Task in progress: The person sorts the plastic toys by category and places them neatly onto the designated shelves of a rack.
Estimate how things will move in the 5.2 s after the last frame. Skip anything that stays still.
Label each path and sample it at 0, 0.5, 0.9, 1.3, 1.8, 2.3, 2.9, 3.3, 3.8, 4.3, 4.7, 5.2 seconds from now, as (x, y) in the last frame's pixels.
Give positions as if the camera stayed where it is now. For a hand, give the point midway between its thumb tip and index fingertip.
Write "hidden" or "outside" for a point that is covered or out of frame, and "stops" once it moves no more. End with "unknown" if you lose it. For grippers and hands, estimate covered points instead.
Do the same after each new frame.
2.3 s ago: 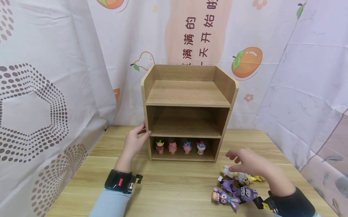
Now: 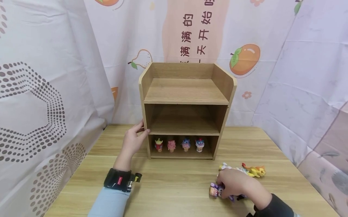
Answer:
purple bunny figurine: (218, 191) (217, 191) (215, 189) (215, 187) (215, 181) (214, 173) (214, 161) (215, 152) (213, 141) (205, 134) (195, 128) (185, 122)
right hand: (229, 194) (226, 195) (223, 192) (220, 189) (220, 184) (218, 175) (219, 164) (221, 154) (219, 143) (210, 136) (199, 129) (189, 122)

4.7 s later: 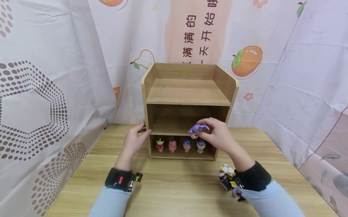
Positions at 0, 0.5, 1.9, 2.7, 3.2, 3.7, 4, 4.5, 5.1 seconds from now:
purple bunny figurine: (197, 129) (187, 123) (164, 119) (160, 119) stops
right hand: (200, 130) (191, 123) (168, 120) (165, 118) (165, 118) (167, 117) (171, 119) (181, 124) (197, 136)

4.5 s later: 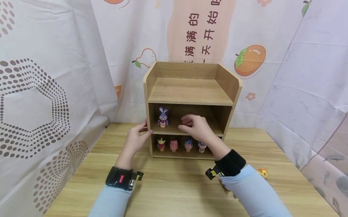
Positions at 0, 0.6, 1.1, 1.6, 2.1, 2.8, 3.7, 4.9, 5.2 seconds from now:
small purple Kuromi figurine: (228, 184) (228, 184) (228, 184) (228, 184) (228, 184) (226, 182) (224, 178) (222, 177) (220, 175)
right hand: (183, 124) (199, 136) (212, 147) (221, 161) (226, 174) (228, 185) (225, 184) (222, 181) (220, 179)

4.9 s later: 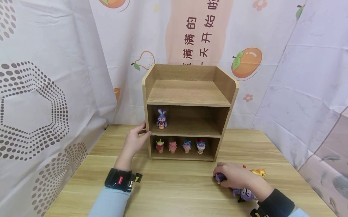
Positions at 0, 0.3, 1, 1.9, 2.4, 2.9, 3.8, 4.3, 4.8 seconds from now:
small purple Kuromi figurine: (220, 178) (218, 176) (212, 164) (204, 147) (200, 138) (196, 128) (188, 123) (186, 123) (182, 123)
right hand: (220, 182) (218, 180) (212, 167) (206, 150) (202, 140) (197, 130) (189, 125) (186, 124) (183, 125)

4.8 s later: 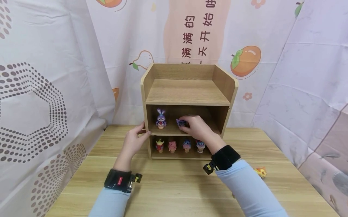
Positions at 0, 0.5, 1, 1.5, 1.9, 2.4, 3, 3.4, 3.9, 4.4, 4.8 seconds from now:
right hand: (182, 125) (180, 124) (179, 123) (181, 123) (182, 123) (189, 122) (200, 131) (207, 139) (216, 152) (227, 166) (238, 176)

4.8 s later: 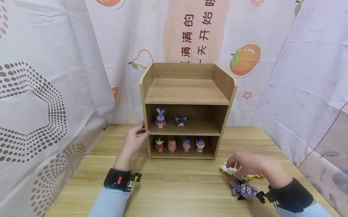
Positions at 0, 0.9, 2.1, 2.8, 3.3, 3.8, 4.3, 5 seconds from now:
large purple long-eared Kuromi figurine: (245, 190) (245, 191) (244, 191) (244, 193) (244, 193) (240, 189) (233, 181) (226, 168)
right hand: (238, 175) (247, 189) (248, 192) (252, 194) (251, 195) (246, 191) (238, 184) (228, 172)

